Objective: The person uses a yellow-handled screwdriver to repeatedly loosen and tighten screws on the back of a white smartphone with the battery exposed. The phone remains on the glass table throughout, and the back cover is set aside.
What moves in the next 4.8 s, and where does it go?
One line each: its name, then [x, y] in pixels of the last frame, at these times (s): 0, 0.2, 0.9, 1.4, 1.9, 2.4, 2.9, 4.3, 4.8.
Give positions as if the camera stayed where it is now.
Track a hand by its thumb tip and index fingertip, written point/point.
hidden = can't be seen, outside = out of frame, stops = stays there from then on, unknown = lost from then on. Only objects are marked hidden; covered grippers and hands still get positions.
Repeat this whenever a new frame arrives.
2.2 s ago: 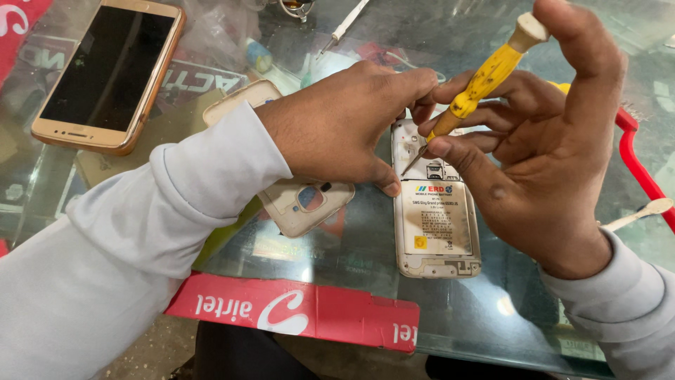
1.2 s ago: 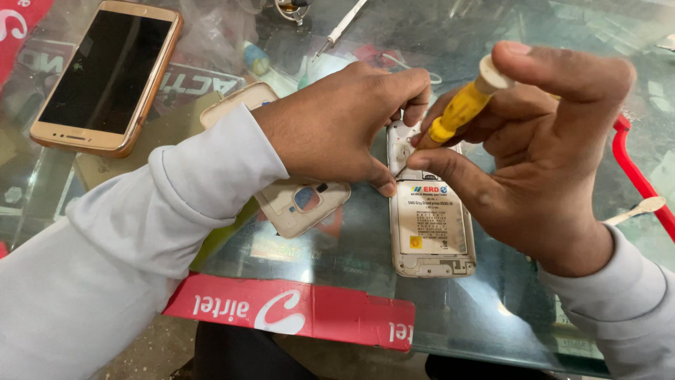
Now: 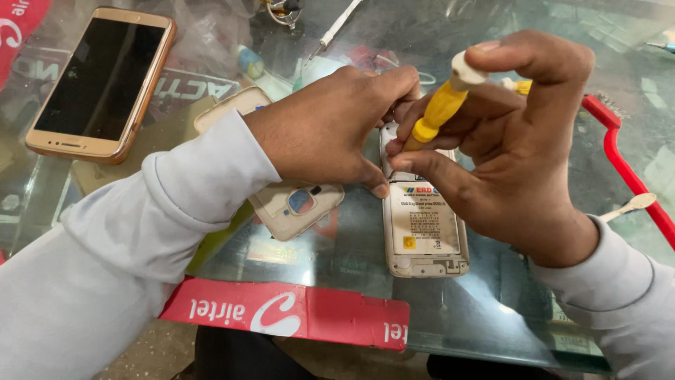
yellow-handled screwdriver: [437, 114] [431, 106] [438, 109] [440, 114] [440, 105] [438, 107] [440, 99] [448, 119] [567, 67]
left hand: [385, 195]/[397, 119] [384, 196]/[397, 113] [387, 195]/[398, 115] [386, 193]/[400, 114] [385, 191]/[397, 114] [384, 193]/[398, 114] [384, 192]/[398, 114] [381, 194]/[387, 115] [384, 144]/[406, 78]
right hand: [399, 157]/[477, 64] [396, 164]/[478, 54] [395, 162]/[487, 53] [398, 162]/[488, 63] [395, 157]/[489, 52] [400, 156]/[488, 57] [400, 149]/[485, 57] [393, 151]/[504, 88] [481, 104]/[527, 71]

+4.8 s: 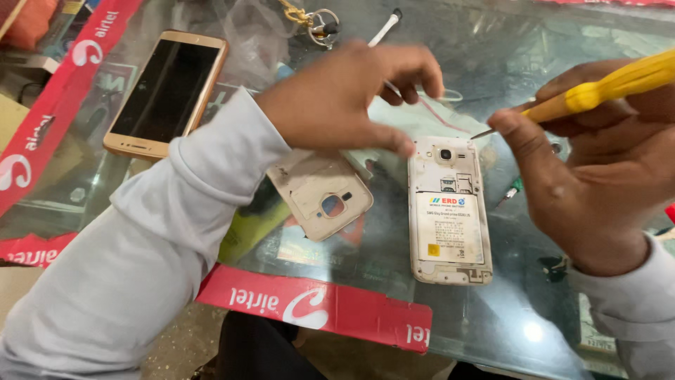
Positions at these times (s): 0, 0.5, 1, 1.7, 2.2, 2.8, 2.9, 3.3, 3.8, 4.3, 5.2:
yellow-handled screwdriver: [596, 93] [606, 52] [583, 50] [558, 51] [563, 54] stops
white smartphone with exposed battery: [448, 210] [448, 210] [448, 210] [448, 210] [441, 209] [431, 161] [432, 161] [455, 162] stops
left hand: [408, 159]/[432, 98] [271, 154]/[284, 137] [266, 155]/[271, 149] [414, 176]/[405, 161] [418, 180]/[412, 168] [408, 142]/[404, 128] [410, 142]/[406, 128] [399, 217]/[402, 212] [390, 216]/[393, 211] [393, 213]/[396, 210] [395, 210]/[398, 207]
right hand: [506, 125]/[554, 95] [540, 95]/[591, 61] [539, 88]/outside [513, 90]/[671, 7] [522, 101]/outside [530, 104]/outside [533, 107]/outside [530, 107]/outside [525, 95]/outside [528, 102]/[659, 32] [537, 102]/[617, 63]

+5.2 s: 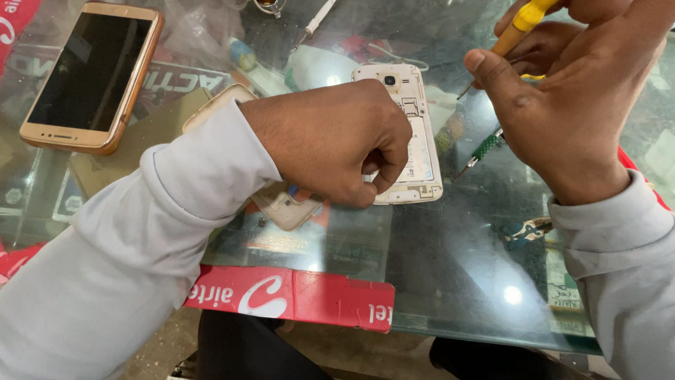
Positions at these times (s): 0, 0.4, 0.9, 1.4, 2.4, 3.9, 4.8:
yellow-handled screwdriver: [527, 18] [525, 19] [524, 22] [525, 21] [523, 22] [414, 147] [419, 134]
left hand: [363, 190]/[366, 186] [360, 182]/[375, 182] [372, 142]/[389, 141] [366, 176]/[372, 175] [364, 178]/[369, 177] [370, 144]/[381, 115] [375, 145]/[386, 113]
right hand: [500, 68]/[575, 20] [501, 67]/[575, 27] [496, 65]/[546, 24] [502, 66]/[549, 24] [485, 73]/[563, 7] [399, 189]/[461, 98] [403, 182]/[458, 82]

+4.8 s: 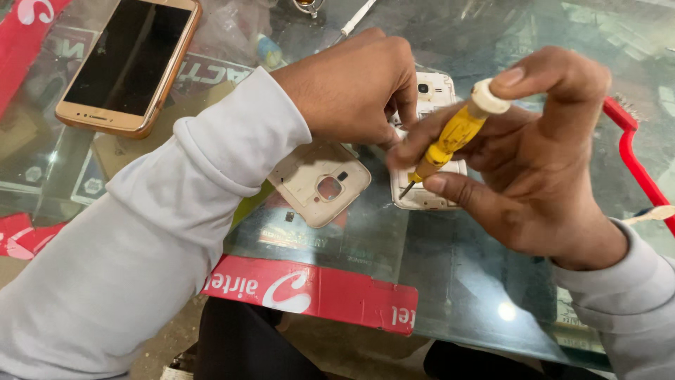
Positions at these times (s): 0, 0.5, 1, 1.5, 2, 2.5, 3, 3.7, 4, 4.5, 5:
yellow-handled screwdriver: [449, 142] [462, 142] [442, 153] [444, 154] [444, 156] [439, 157] [437, 154] [557, 68] [551, 67] [555, 62] [566, 59]
left hand: [394, 150]/[407, 120] [394, 151]/[406, 120] [389, 150]/[405, 122] [390, 154]/[402, 123] [390, 149]/[406, 124] [390, 152]/[402, 124] [388, 152]/[409, 126] [299, 118]/[317, 97] [238, 138]/[257, 99] [243, 137]/[270, 99] [269, 137]/[283, 103]
right hand: [426, 189]/[497, 93] [418, 189]/[523, 87] [426, 191]/[497, 105] [410, 200]/[505, 107] [420, 197]/[497, 115] [424, 198]/[487, 117] [411, 197]/[495, 114] [485, 107]/[651, 41] [488, 97]/[651, 35] [491, 94]/[651, 35] [509, 101]/[582, 61]

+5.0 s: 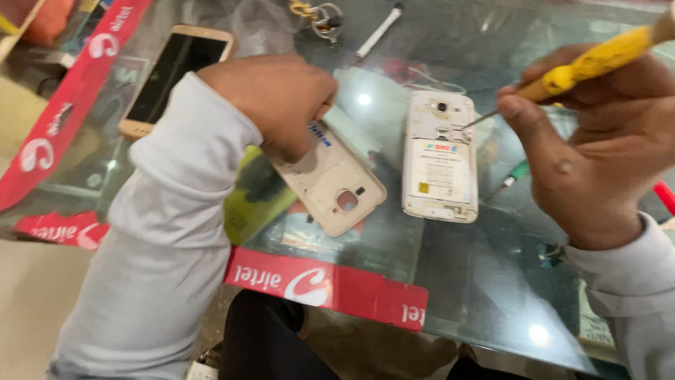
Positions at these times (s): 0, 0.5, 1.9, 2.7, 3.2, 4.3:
yellow-handled screwdriver: [573, 72] [533, 102] [560, 66] [560, 67] [555, 69] [514, 111]
left hand: [291, 148]/[304, 117] [330, 129]/[347, 97] [425, 213]/[430, 201] [406, 214]/[429, 213] [409, 214]/[417, 216] [409, 218]/[421, 214]
right hand: [520, 112]/[587, 73] [532, 97]/[543, 90] [514, 101]/[660, 35] [508, 104]/[639, 35] [508, 109]/[579, 64] [494, 128]/[595, 15]

